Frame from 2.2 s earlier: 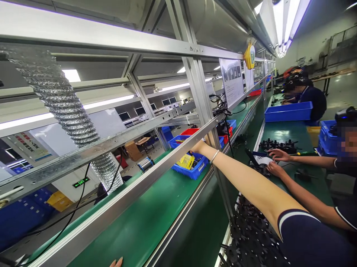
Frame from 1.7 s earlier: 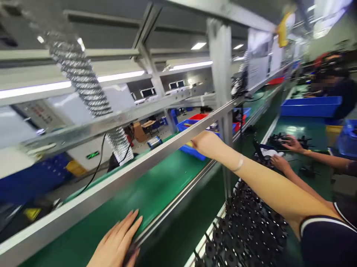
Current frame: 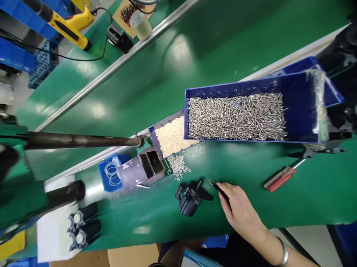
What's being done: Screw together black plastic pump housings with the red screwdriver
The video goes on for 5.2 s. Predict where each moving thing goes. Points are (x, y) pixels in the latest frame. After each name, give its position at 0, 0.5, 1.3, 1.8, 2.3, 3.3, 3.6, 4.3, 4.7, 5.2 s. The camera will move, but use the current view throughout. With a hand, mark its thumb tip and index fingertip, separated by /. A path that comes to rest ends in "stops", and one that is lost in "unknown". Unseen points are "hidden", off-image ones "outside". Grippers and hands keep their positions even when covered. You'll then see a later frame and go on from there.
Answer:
black plastic pump housing: (191, 198) (191, 198) (191, 198) (193, 196) (194, 217) (161, 219) (159, 217) (153, 222) (152, 221) (158, 221)
black tweezers: (221, 192) (222, 193) (223, 192) (218, 188) (217, 189) (179, 245) (171, 237) (167, 241) (168, 239) (171, 230)
right hand: (222, 198)/(218, 184) (227, 200)/(211, 194) (213, 197)/(215, 184) (215, 193)/(214, 185) (212, 194)/(212, 186) (178, 259)/(181, 249) (168, 248)/(175, 242) (164, 248)/(171, 242) (164, 243)/(167, 241) (168, 232)/(169, 232)

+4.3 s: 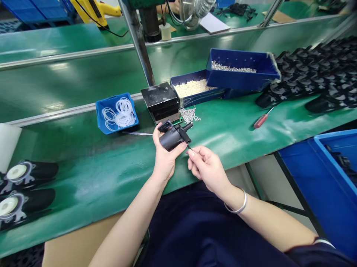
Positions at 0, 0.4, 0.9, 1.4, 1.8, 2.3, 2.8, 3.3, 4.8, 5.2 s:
black plastic pump housing: (174, 136) (173, 136) (180, 136) (181, 133) (181, 135) (183, 134) (181, 138) (185, 140) (205, 128) (201, 128)
black tweezers: (191, 151) (189, 154) (188, 155) (188, 153) (191, 146) (193, 150) (188, 150) (193, 150) (209, 151) (201, 150)
left hand: (187, 143)/(165, 125) (189, 148)/(164, 124) (194, 147)/(176, 123) (191, 144)/(178, 126) (187, 143)/(178, 128) (193, 147)/(174, 122) (191, 149)/(174, 133) (194, 152)/(179, 129) (207, 139)/(206, 119) (203, 141)/(204, 117)
right hand: (190, 151)/(191, 159) (187, 153)/(185, 161) (186, 155)/(184, 159) (188, 159)/(185, 153) (194, 162)/(190, 165) (195, 160)/(192, 157) (194, 166)/(187, 161) (200, 168)/(192, 161) (207, 148)/(209, 145) (203, 148)/(202, 149)

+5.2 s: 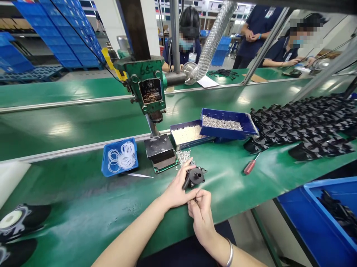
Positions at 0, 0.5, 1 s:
black tweezers: (195, 200) (195, 208) (195, 208)
right hand: (196, 199)/(195, 200) (232, 180)/(238, 176) (247, 172)/(242, 171)

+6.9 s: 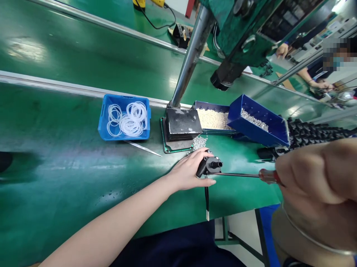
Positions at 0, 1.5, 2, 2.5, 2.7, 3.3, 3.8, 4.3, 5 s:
red-handled screwdriver: hidden (289, 185) (307, 176) (299, 170) (306, 169) (325, 168) (333, 170) (341, 178) (322, 189)

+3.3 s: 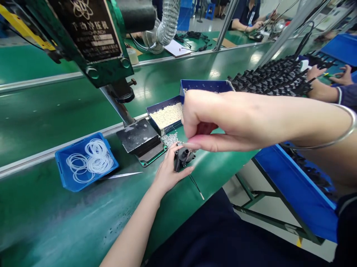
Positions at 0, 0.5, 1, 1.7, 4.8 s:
red-handled screwdriver: (199, 132) (203, 130) (203, 134) (201, 147) hidden
right hand: (195, 142)/(192, 137) (189, 134)/(190, 129) (205, 145)/(190, 138) (196, 134)/(187, 128) unknown

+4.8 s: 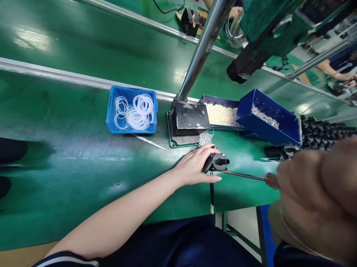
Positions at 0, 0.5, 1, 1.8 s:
black tweezers: (212, 197) (212, 197) (212, 197) (222, 179)
red-handled screwdriver: hidden (262, 163) (265, 188) (267, 213)
left hand: (221, 181)/(221, 153) (221, 182)/(222, 154) (224, 186)/(220, 152) (220, 170)/(217, 153)

